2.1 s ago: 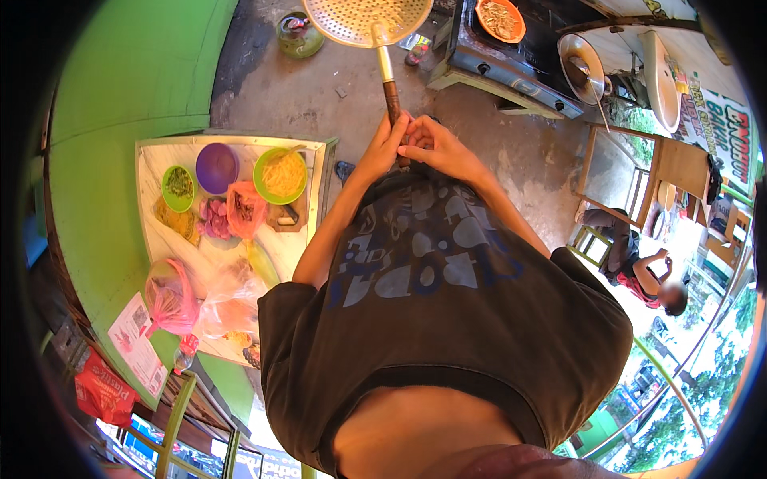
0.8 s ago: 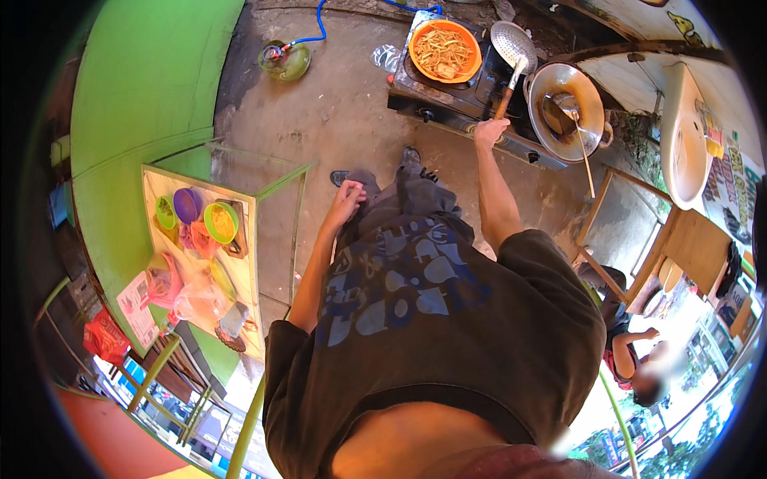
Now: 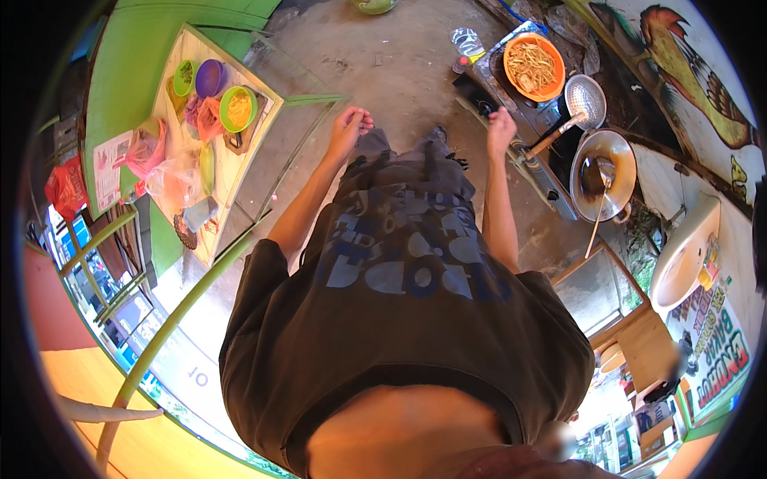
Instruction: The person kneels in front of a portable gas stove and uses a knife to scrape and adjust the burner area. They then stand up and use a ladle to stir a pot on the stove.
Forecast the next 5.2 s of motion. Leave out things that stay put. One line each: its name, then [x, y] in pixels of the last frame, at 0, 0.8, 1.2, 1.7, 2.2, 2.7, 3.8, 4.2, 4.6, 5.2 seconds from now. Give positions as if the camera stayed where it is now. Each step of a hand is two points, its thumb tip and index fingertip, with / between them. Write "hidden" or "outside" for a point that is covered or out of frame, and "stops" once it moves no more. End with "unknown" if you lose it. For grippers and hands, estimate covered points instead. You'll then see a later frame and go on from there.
metal spoon: [247, 93] [247, 93] [247, 93] [256, 82] [255, 79] [245, 92] [218, 113] [234, 114] [224, 106] [227, 122]
left hand: [361, 110]/[368, 115] [235, 120]/[238, 120] [248, 118]/[249, 117] [242, 127]/[250, 124] [244, 126]/[252, 123] [256, 122]/[259, 119] [259, 125]/[262, 121] stops
right hand: [499, 108]/[489, 118] [280, 99]/[288, 88] [263, 86]/[270, 71] [260, 80]/[268, 72] [256, 81]/[265, 67] [246, 90]/[251, 87] [226, 111]/[225, 106] [246, 117]/[246, 113] [239, 105]/[237, 101] [240, 115]/[242, 111]

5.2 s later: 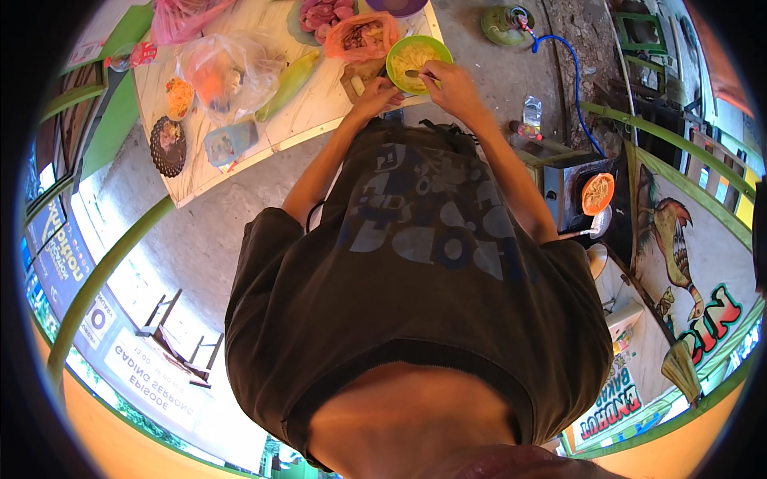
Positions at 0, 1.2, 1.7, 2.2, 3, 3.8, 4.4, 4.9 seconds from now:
metal spoon: [417, 74] [438, 60] [444, 67] stops
plastic bag of yellow-brown seasoning: outside outside outside outside outside [243, 86] [272, 126] [264, 114]
black-handled knife: hidden hidden [377, 81] [377, 81] [377, 81] [377, 81] [381, 80] [389, 103]
left hand: [398, 86]/[394, 86] [382, 72]/[380, 67] [299, 47]/[297, 43] [290, 5]/[286, 11] outside [179, 53]/[187, 59] [294, 78]/[294, 73] [304, 69]/[303, 63]
right hand: [423, 75]/[427, 72] [453, 71]/[455, 63] [489, 97]/[480, 101] [504, 199]/[499, 200] [497, 197]/[494, 199] [522, 106]/[518, 110] [371, 97]/[380, 74] [385, 115]/[390, 105]

